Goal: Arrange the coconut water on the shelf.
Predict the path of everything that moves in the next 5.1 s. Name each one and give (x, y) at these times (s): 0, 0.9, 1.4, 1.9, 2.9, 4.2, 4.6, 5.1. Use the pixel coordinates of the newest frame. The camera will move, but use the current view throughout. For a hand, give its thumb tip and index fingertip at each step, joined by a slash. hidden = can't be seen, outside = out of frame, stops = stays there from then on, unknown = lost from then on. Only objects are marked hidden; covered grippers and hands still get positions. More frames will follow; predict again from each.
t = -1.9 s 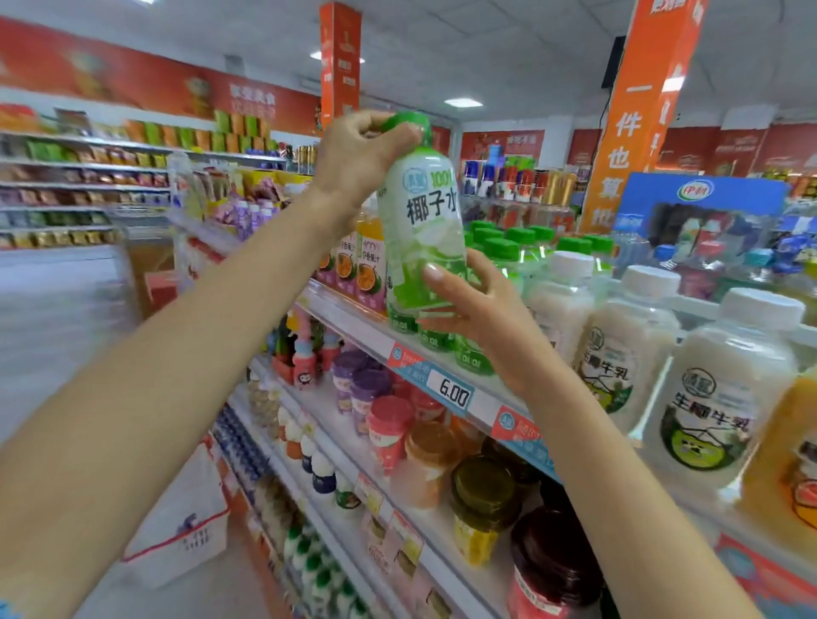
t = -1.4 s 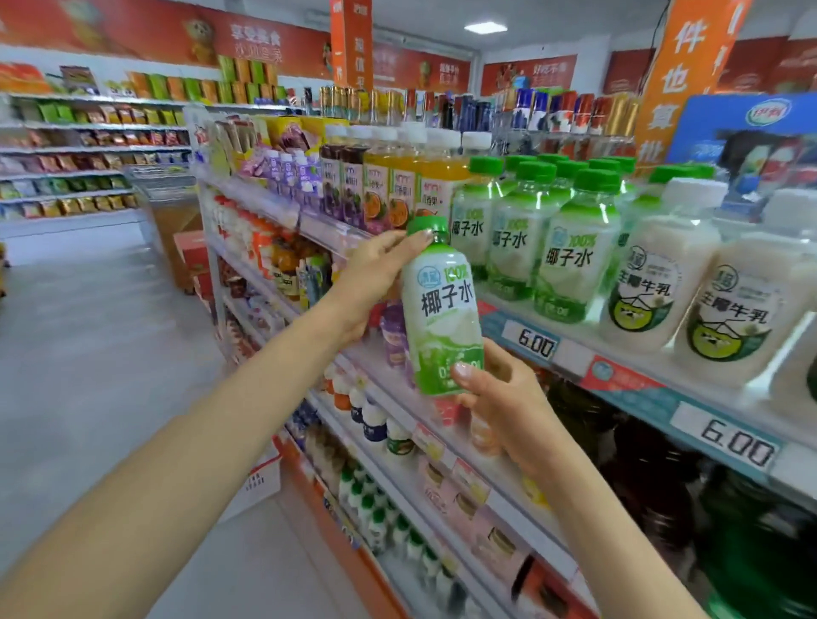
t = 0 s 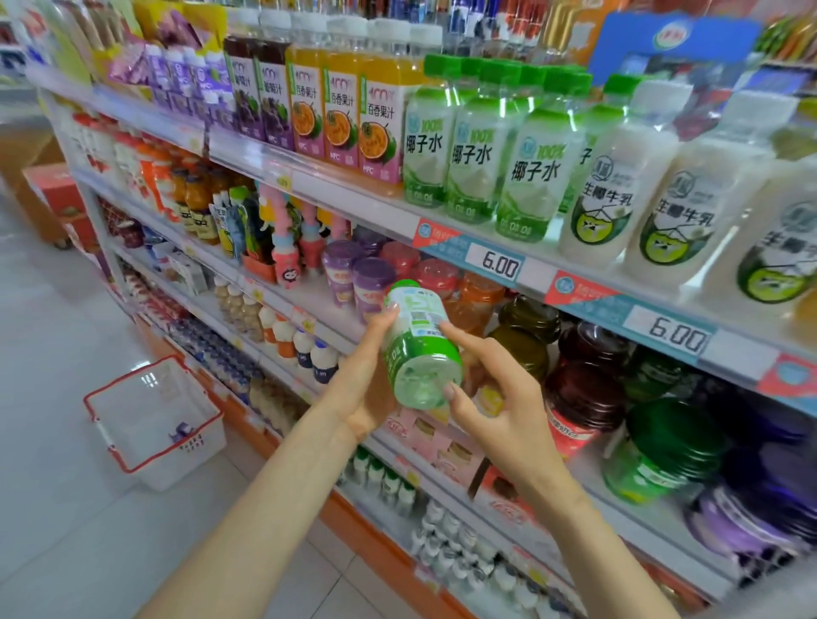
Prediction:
green-capped coconut water bottle: (419, 345) (454, 313) (455, 305) (447, 320) (465, 311) outside (614, 42) (583, 136)
left hand: (400, 307)/(440, 322) (481, 327)/(460, 301) (469, 310)/(440, 298) (435, 303)/(466, 305) (490, 318)/(463, 282) (571, 90)/(573, 35) (530, 107)/(572, 58) (535, 107)/(571, 60)
right hand: (442, 376)/(441, 323) (454, 384)/(495, 310) (464, 385)/(502, 323) (472, 384)/(493, 330) (528, 303)/(515, 282) outside outside (575, 98)/(574, 76)

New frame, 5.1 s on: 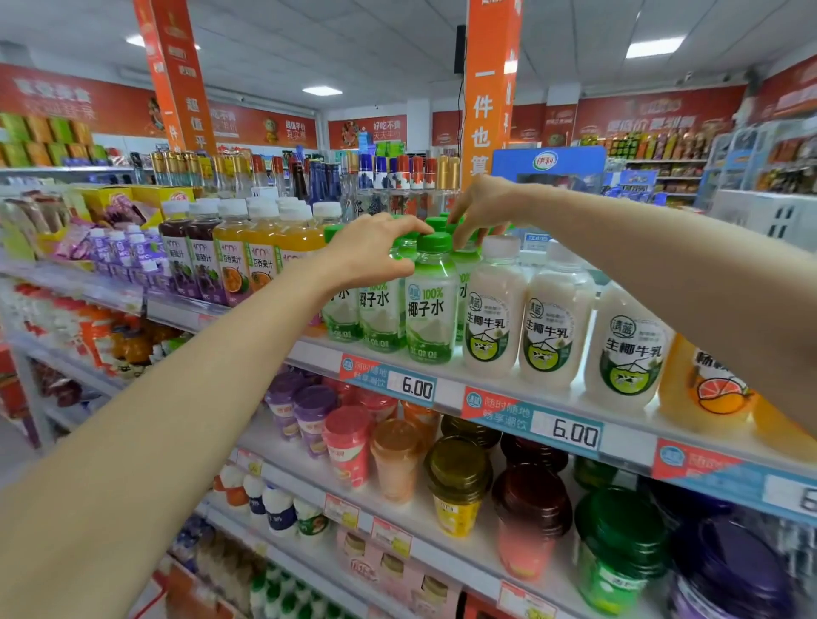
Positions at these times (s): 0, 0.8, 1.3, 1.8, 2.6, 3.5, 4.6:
green-capped coconut water bottle: hidden hidden (494, 166) (406, 198) (326, 374) (350, 387) (367, 365)
left hand: (412, 261)/(433, 225) (440, 272)/(432, 227) (441, 274)/(433, 229) (439, 221)/(378, 181) (331, 377)/(316, 356) (343, 373)/(338, 357) (388, 354)/(339, 329)
right hand: (448, 245)/(447, 227) (487, 235)/(476, 227) (488, 111)/(491, 79) (384, 127)/(398, 106) (339, 421)/(341, 381) (346, 474)/(389, 383) (366, 430)/(405, 363)

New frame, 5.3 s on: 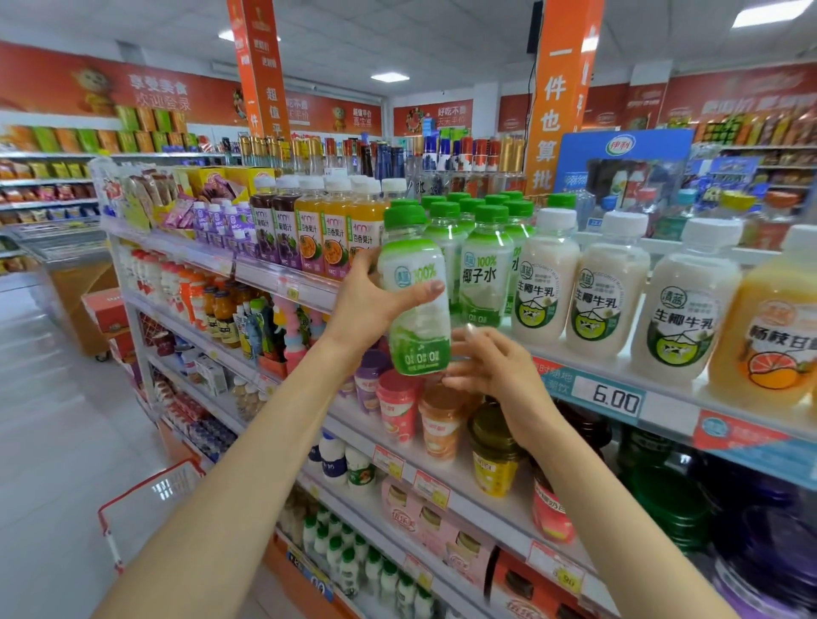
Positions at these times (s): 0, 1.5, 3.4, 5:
green-capped coconut water bottle: (415, 294) (500, 120) (535, 211) hidden
left hand: (439, 282)/(405, 253) (477, 142)/(467, 164) (490, 231)/(494, 199) (564, 110)/(541, 110)
right hand: (462, 327)/(445, 336) (503, 51)/(518, 62) unknown

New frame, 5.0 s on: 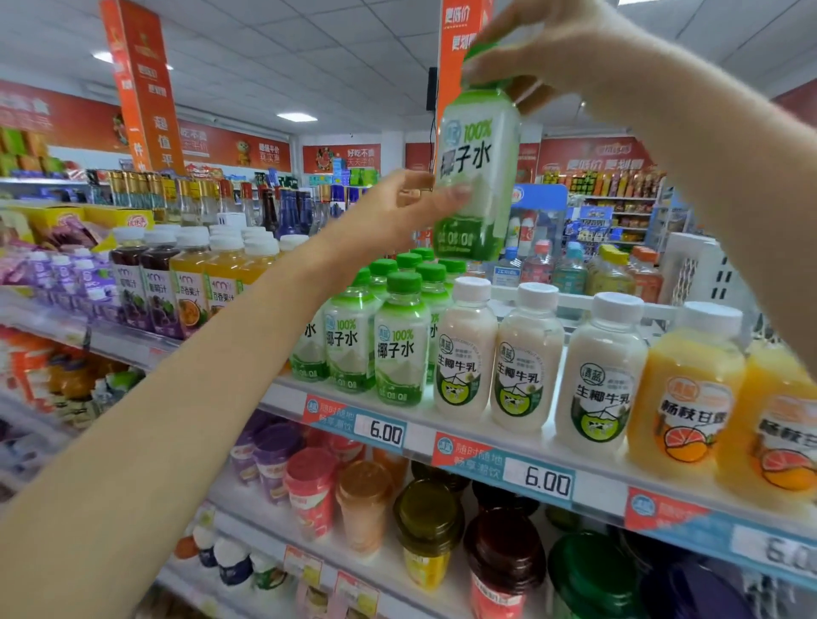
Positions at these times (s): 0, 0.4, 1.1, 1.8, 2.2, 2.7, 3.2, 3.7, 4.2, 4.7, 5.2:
green-capped coconut water bottle: (475, 160) (386, 338) (345, 512) (337, 577) (348, 554) (331, 547) (308, 565) (322, 597) (333, 599) (341, 568) (329, 564)
left hand: (475, 191)/(449, 183) (425, 370)/(395, 339) (346, 518)/(350, 494) (324, 546)/(338, 522) (335, 542)/(346, 521) (325, 544)/(297, 484) (317, 553)/(287, 487) (308, 510)/(299, 473) (317, 529)/(295, 476) (307, 492)/(304, 462) (339, 521)/(285, 487)
right hand: (455, 76)/(465, 59) (383, 259)/(392, 245) (344, 598)/(367, 504) (378, 603)/(320, 605) outside/(374, 562) outside/(368, 541) outside/(351, 555) outside/(340, 583) outside/(333, 599) outside/(366, 572) outside/(368, 548)

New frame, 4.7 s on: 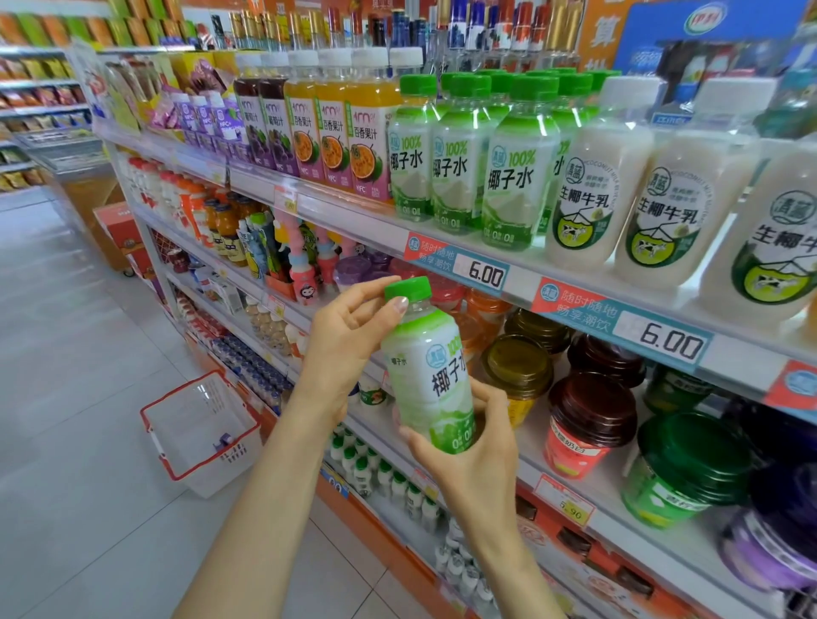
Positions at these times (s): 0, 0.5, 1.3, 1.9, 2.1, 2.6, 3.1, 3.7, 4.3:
green-capped coconut water bottle: (430, 370) (420, 368) (381, 340) (468, 221) (523, 98) hidden hidden hidden hidden
left hand: (404, 301)/(403, 278) (432, 334)/(385, 302) (394, 312)/(374, 286) (491, 219)/(467, 114) (549, 61)/outside unknown
right hand: (396, 431)/(453, 381) (400, 423)/(456, 365) (443, 372)/(435, 329) (466, 157)/(451, 106) outside unknown

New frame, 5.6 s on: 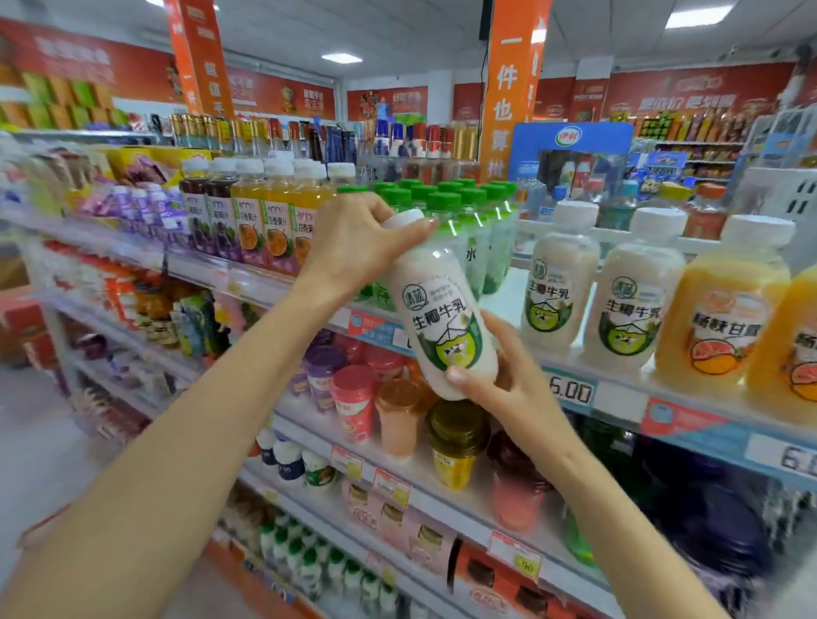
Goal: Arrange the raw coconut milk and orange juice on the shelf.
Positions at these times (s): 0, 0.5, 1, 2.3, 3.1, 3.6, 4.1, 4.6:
white raw coconut milk bottle: (440, 309) (416, 370) (405, 381) (396, 376) (409, 391) (407, 404) (393, 378) (436, 350)
left hand: (436, 216)/(400, 229) (391, 345)/(373, 328) (413, 361)/(397, 362) (387, 371)/(396, 356) (363, 330)/(380, 327) (397, 358)/(402, 336) (416, 387)/(390, 341) (470, 370)/(426, 313)
right hand: (437, 376)/(456, 310) (425, 444)/(434, 395) (408, 458)/(426, 407) (384, 467)/(437, 400) (418, 475)/(441, 405) (458, 455)/(400, 435) (442, 386)/(443, 355) (424, 297)/(437, 271)

